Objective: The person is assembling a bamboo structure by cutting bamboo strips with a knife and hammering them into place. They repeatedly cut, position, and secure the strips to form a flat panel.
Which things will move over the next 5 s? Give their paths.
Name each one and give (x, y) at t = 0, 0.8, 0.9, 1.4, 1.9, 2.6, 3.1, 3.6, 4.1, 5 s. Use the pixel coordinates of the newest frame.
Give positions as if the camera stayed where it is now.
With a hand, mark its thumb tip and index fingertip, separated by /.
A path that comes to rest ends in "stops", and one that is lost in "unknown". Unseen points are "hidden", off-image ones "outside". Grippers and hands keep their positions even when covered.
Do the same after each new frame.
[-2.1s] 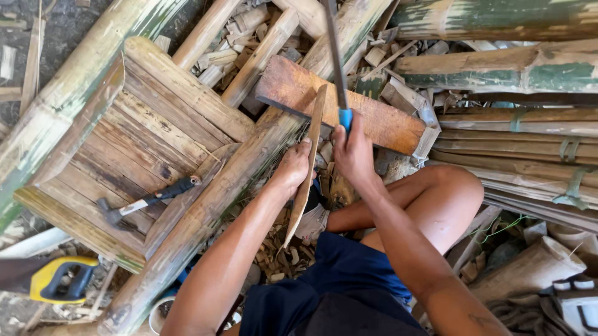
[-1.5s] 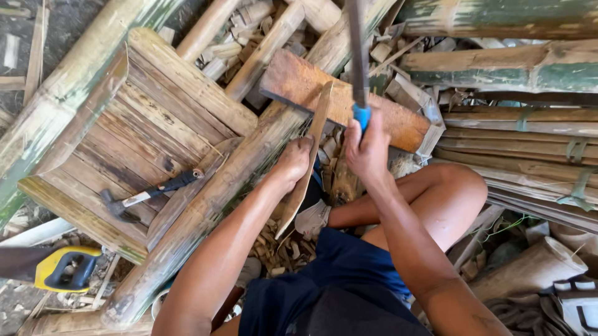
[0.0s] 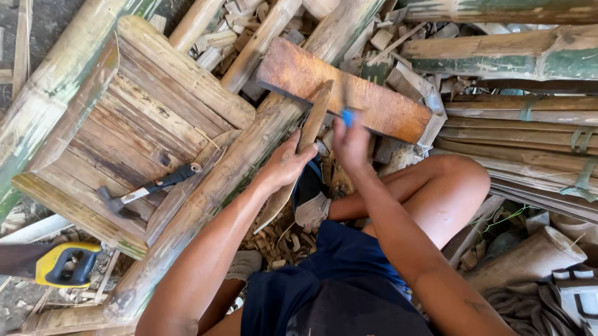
machete with blue handle: (345, 82) (354, 57) (384, 66) (346, 92) (329, 78) (330, 88) (284, 58) (243, 54) (246, 48) (251, 51)
flat tapered bamboo strip: (299, 159) (295, 160) (295, 165) (294, 161) (279, 154) (241, 118) (158, 111) (177, 84) (182, 87) (189, 85)
left hand: (316, 151)/(299, 133) (312, 153)/(295, 135) (311, 153)/(294, 136) (310, 154)/(299, 138) (289, 159)/(278, 135) (249, 116)/(258, 107) (184, 125)/(199, 106) (172, 107)/(198, 88) (176, 108)/(204, 89) (185, 115)/(207, 93)
right hand: (346, 121)/(350, 118) (349, 125)/(353, 119) (348, 124)/(352, 117) (344, 125)/(350, 121) (331, 129)/(341, 125) (337, 135)/(339, 135) (291, 106)/(295, 114) (256, 98)/(261, 103) stops

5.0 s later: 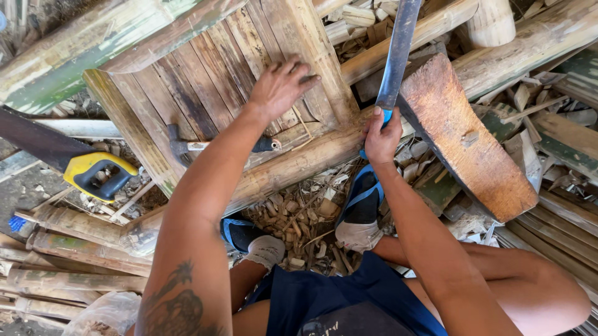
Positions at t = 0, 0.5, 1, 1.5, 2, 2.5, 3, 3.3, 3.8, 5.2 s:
machete with blue handle: (397, 58) (395, 47) (386, 46) (298, 135) (294, 135) (284, 157) (266, 163) (269, 167) (275, 149) (334, 168)
flat tapered bamboo strip: (304, 58) (295, 49) (288, 62) (316, 141) (317, 142) (309, 162) (306, 134) (313, 132) (317, 142) (331, 190)
left hand: (284, 87)/(317, 74) (315, 67)/(280, 69) (304, 78)/(276, 73) (323, 160)/(298, 141) (328, 168)/(303, 152) (311, 214)/(285, 195) (316, 201)/(313, 190) (313, 196)/(309, 187) (311, 196)/(293, 184) (325, 195)/(338, 204)
right hand: (377, 107)/(375, 115) (376, 106)/(375, 114) (370, 111)/(372, 114) (339, 176)/(343, 163) (338, 179)/(342, 168) (329, 191)/(336, 181) (322, 193)/(328, 184) (324, 192)/(326, 180) (325, 190)/(333, 176) (362, 251)/(373, 235)

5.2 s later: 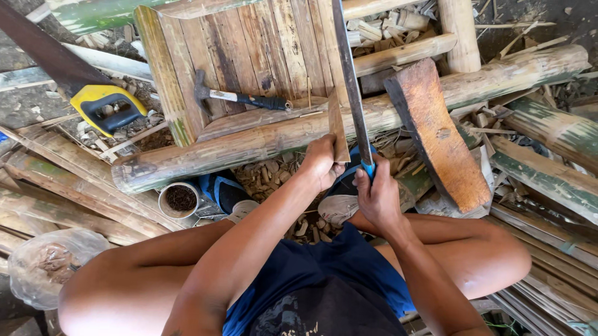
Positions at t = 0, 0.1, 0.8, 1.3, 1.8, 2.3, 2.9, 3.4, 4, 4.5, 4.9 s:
machete with blue handle: (352, 93) (344, 92) (331, 95) (319, 96) (318, 84) (319, 89) (387, 76) (399, 71) (386, 62) (340, 54) (327, 50)
flat tapered bamboo strip: (337, 129) (334, 127) (333, 136) (332, 134) (329, 130) (329, 130) (334, 82) (331, 83) (341, 76) (336, 91) (329, 103)
left hand: (331, 134)/(341, 142) (328, 135)/(339, 143) (327, 138)/(336, 145) (328, 138)/(338, 144) (322, 135)/(331, 142) (323, 139)/(331, 144) (327, 133)/(318, 122) (319, 81)/(310, 63) (339, 73)/(340, 56) (320, 92)/(322, 79) (319, 102)/(319, 86)
right hand: (360, 171)/(370, 158) (358, 170)/(368, 157) (352, 167)/(362, 153) (346, 157)/(355, 151) (342, 151)/(350, 138) (341, 150)/(348, 141) (357, 142)/(365, 133) (361, 137)/(373, 129) (383, 132)/(389, 121) (367, 127)/(369, 127) (365, 124)/(370, 118)

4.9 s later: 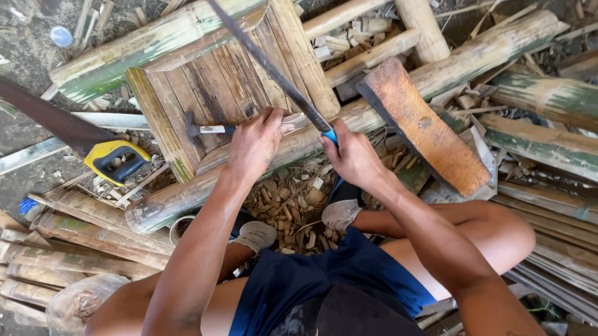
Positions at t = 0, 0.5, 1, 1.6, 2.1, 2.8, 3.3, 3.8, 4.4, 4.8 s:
machete with blue handle: (278, 77) (294, 70) (304, 69) (279, 68) (298, 66) (280, 76) (274, 80) (280, 83) (315, 65) (339, 62)
flat tapered bamboo strip: (293, 122) (287, 113) (290, 116) (287, 111) (286, 107) (286, 108) (288, 108) (286, 108) (264, 98) (290, 59)
left hand: (284, 123)/(281, 109) (276, 117)/(274, 106) (280, 120)/(275, 112) (276, 116)/(273, 106) (279, 116)/(273, 107) (280, 110)/(274, 105) (281, 112)/(275, 106) (282, 115)/(273, 109) (271, 106)/(264, 99) (280, 63)/(273, 56)
right hand: (327, 135)/(331, 129) (329, 129)/(333, 128) (326, 126)/(330, 128) (322, 126)/(326, 127) (323, 126)/(327, 128) (314, 129)/(321, 124) (315, 130)/(318, 126) (315, 131)/(322, 128) (329, 122)/(335, 122) (343, 110)/(348, 110)

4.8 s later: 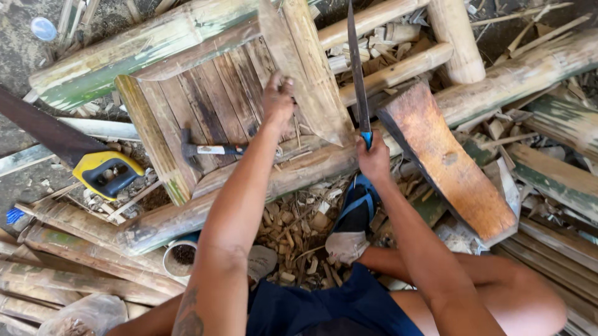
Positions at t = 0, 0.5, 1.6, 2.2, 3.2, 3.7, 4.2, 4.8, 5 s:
machete with blue handle: (359, 82) (376, 85) (377, 91) (378, 88) (377, 94) (459, 127) (448, 123) (449, 120) (439, 118)
flat tapered bamboo strip: (301, 75) (312, 80) (310, 83) (308, 82) (305, 82) (371, 199) (381, 210) (373, 210) (371, 207)
left hand: (290, 80)/(282, 69) (305, 84)/(300, 86) (305, 114)/(327, 102) (298, 122)/(326, 109) (297, 106)/(322, 100) (398, 156)/(391, 161) (406, 160)/(405, 177) (404, 162)/(399, 176) (404, 162)/(399, 175)
right hand: (360, 138)/(365, 137) (363, 135)/(366, 139) (362, 139)/(365, 141) (362, 140)/(366, 143) (363, 144)/(368, 147) (423, 182)/(440, 171) (430, 180)/(435, 177) (428, 185)/(438, 181) (424, 182)/(433, 179)

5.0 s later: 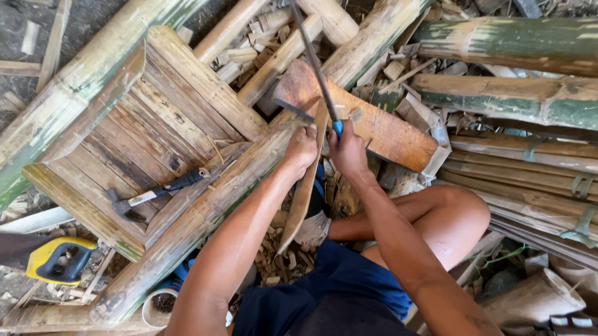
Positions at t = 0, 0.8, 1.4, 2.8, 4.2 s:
machete with blue handle: (319, 75) (347, 78) (331, 81) (336, 82) (311, 111)
flat tapered bamboo strip: (306, 177) (298, 180) (301, 173) (295, 172) (242, 149)
left hand: (314, 126)/(318, 139) (314, 132)/(316, 145) (315, 134)/(315, 144) (308, 137)/(304, 140) (287, 136)/(287, 132)
right hand: (335, 135)/(342, 129) (347, 142)/(353, 137) (337, 141)/(346, 138) (337, 143)/(346, 139) (334, 159)/(340, 155)

